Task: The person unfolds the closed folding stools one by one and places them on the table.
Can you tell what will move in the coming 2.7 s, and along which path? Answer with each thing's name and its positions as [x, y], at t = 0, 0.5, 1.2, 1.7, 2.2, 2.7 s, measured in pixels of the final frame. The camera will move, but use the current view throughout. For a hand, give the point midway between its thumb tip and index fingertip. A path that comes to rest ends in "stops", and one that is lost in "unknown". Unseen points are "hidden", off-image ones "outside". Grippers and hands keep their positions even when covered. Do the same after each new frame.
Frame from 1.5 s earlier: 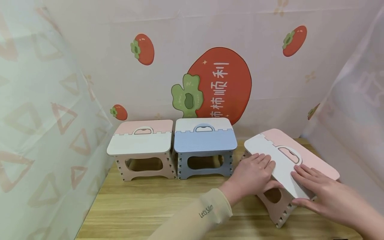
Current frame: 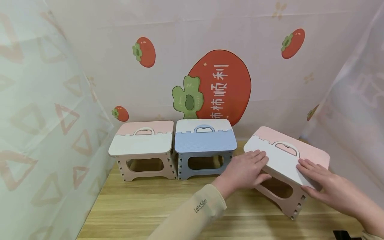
pink and white folding stool: [284, 165] [280, 159] [272, 151] [267, 147] [265, 145] [264, 143]
right hand: [297, 178] [297, 167] [294, 155] [289, 148] [287, 145] [285, 143]

